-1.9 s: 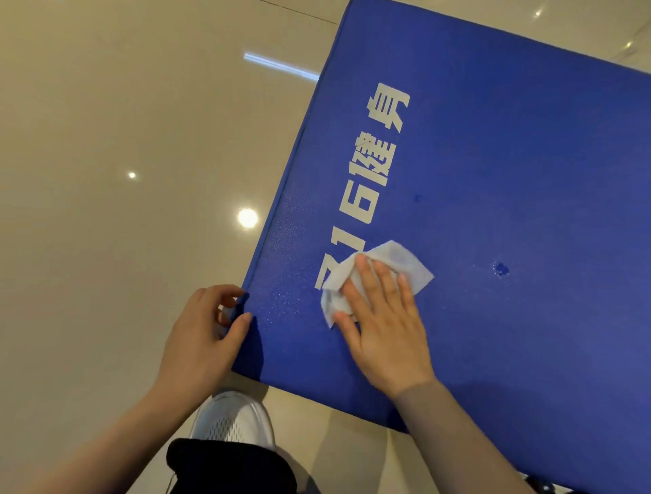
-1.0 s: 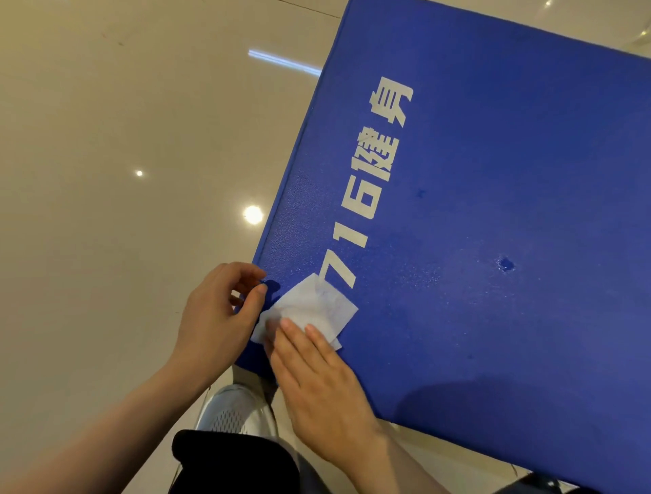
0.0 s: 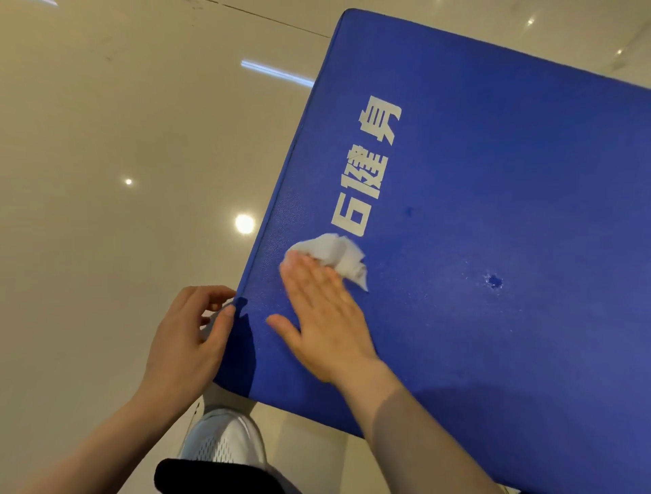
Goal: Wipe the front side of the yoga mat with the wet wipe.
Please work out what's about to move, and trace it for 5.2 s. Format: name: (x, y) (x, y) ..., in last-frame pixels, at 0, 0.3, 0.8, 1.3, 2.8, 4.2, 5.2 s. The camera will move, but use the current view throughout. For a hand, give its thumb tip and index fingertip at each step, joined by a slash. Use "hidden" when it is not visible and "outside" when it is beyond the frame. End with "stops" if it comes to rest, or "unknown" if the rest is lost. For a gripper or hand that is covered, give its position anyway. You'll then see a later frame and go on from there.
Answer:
white wet wipe: (330, 261) (490, 227) (382, 250) (330, 376) (339, 334) (349, 340) (349, 334)
left hand: (229, 304)/(235, 294) (238, 309)/(246, 297) (254, 307)/(261, 293) (316, 382)/(316, 315) (345, 349)/(329, 287) (279, 385)/(275, 354) (273, 368)/(282, 367)
right hand: (274, 310)/(293, 263) (425, 226)/(460, 199) (361, 311)/(341, 276) (338, 318)/(332, 309) (364, 341)/(358, 342) (300, 396)/(309, 351) (309, 408)/(306, 360)

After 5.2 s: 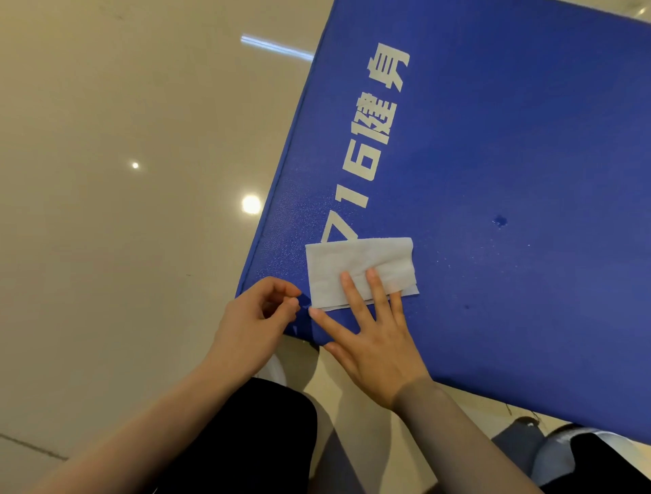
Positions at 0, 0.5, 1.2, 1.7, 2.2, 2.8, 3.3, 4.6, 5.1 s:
white wet wipe: (361, 272) (361, 259) (312, 215) (395, 128) (464, 71) (460, 77) (352, 128) (368, 15) outside
left hand: (292, 299)/(301, 296) (280, 294)/(288, 292) (286, 262)/(240, 213) (323, 225)/(269, 191) (321, 223)/(270, 198) (318, 221)/(273, 198) (320, 226)/(270, 200) (346, 126)/(305, 115) (349, 121)/(310, 117)
right hand: (326, 337)/(321, 297) (313, 319)/(330, 270) (296, 267)/(308, 227) (362, 168)/(375, 141) (422, 74)/(443, 67) (421, 107)/(449, 75) (325, 165)/(342, 145) (328, 58)/(340, 24) outside

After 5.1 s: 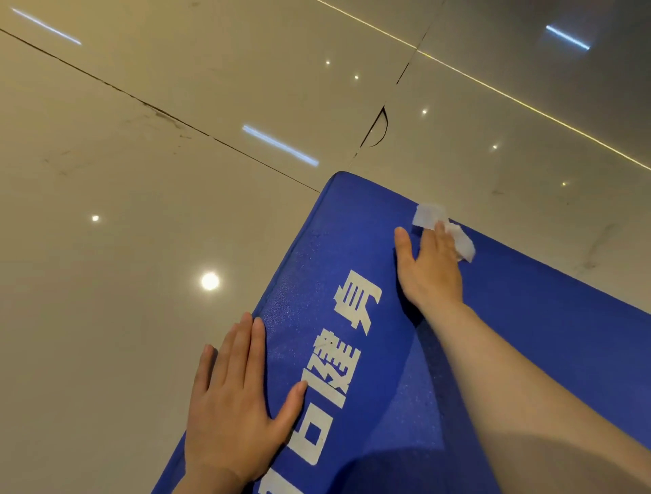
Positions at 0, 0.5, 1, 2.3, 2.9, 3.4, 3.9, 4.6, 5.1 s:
white wet wipe: (444, 230) (442, 211) (408, 203) (396, 217) (378, 206) (374, 207) (338, 261) (432, 239) (342, 265)
right hand: (399, 232)/(426, 223) (409, 207)/(423, 218) (366, 208)/(381, 208) (369, 226)/(381, 200) (351, 218)/(370, 186) (326, 208)/(356, 176) (295, 285)/(302, 247) (413, 237)/(440, 216) (299, 306)/(306, 263)

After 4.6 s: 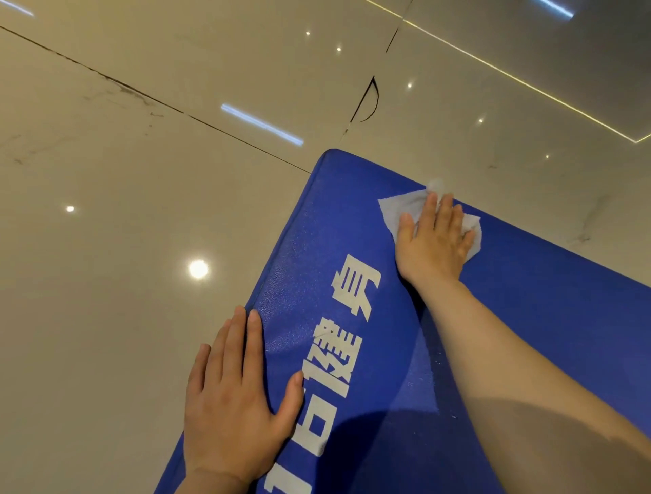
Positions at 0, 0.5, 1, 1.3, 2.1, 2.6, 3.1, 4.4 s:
white wet wipe: (429, 219) (337, 251) (340, 242) (335, 362) (432, 240) (354, 308) (398, 364) outside
left hand: (296, 361)/(253, 317) (293, 364)/(251, 314) (294, 361)/(252, 314) (289, 380)/(248, 315) (289, 369)/(249, 315) (289, 365)/(249, 315) (250, 447)/(219, 365) outside
right hand: (410, 218)/(437, 194) (294, 297)/(300, 251) (333, 266)/(335, 273) (349, 359)/(358, 374) (408, 220)/(445, 193) (316, 318)/(351, 274) (350, 366)/(381, 325) outside

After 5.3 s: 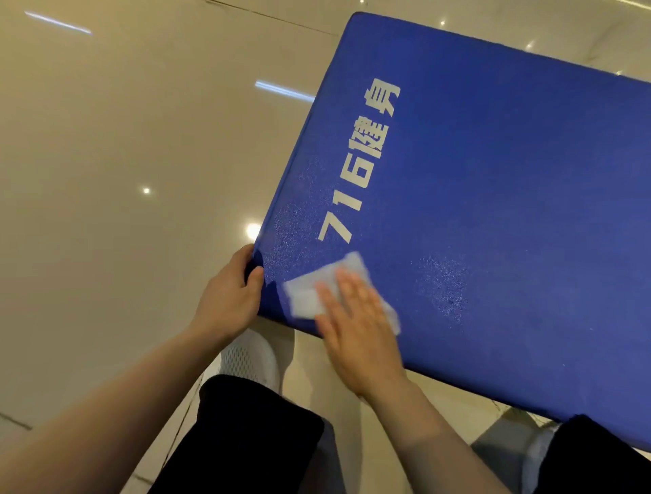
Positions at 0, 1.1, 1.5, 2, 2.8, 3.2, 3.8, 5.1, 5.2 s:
white wet wipe: (338, 295) (336, 317) (341, 245) (351, 310) (398, 311) (421, 337) (428, 339) (440, 305) (444, 302)
left hand: (256, 266)/(257, 242) (226, 275)/(234, 260) (220, 273)/(208, 248) (313, 251)/(284, 215) (349, 284)/(337, 249) (353, 283)/(338, 248) (407, 301)/(395, 289) (411, 273)/(406, 267) (420, 269)/(414, 267)
right hand: (320, 311)/(323, 278) (309, 344)/(313, 306) (319, 243)/(329, 203) (331, 319)/(336, 282) (368, 308)/(371, 266) (380, 358)/(401, 309) (490, 335)/(472, 302) (471, 273)/(468, 267) (470, 276)/(474, 277)

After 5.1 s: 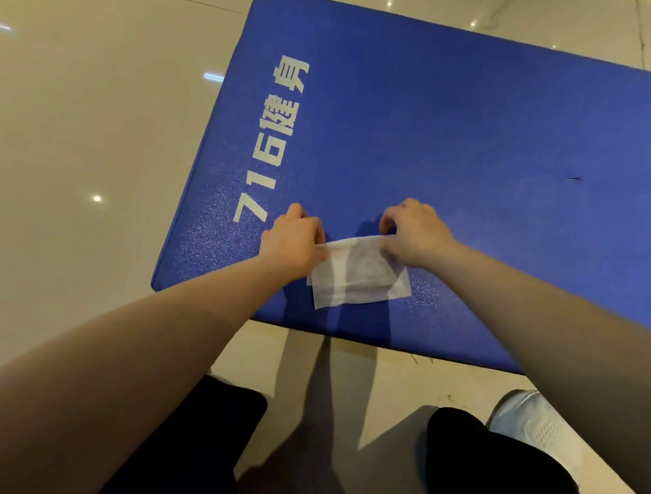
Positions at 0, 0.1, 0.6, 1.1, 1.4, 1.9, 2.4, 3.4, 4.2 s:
white wet wipe: (357, 271) (358, 267) (360, 271) (354, 258) (374, 263) (372, 258) (373, 258) (366, 255) (368, 255)
left hand: (327, 244)/(321, 238) (332, 239)/(326, 237) (321, 228)/(318, 250) (344, 254)/(337, 205) (368, 300)/(363, 215) (287, 314)/(316, 266) (286, 326)/(315, 268) (295, 302)/(313, 269) (297, 306)/(314, 273)
right hand: (382, 238)/(380, 232) (381, 240)/(381, 240) (404, 232)/(403, 236) (372, 268)/(360, 263) (381, 255)/(391, 223) (349, 283)/(348, 251) (349, 309)/(355, 275) (354, 303)/(348, 278) (361, 297)/(355, 265)

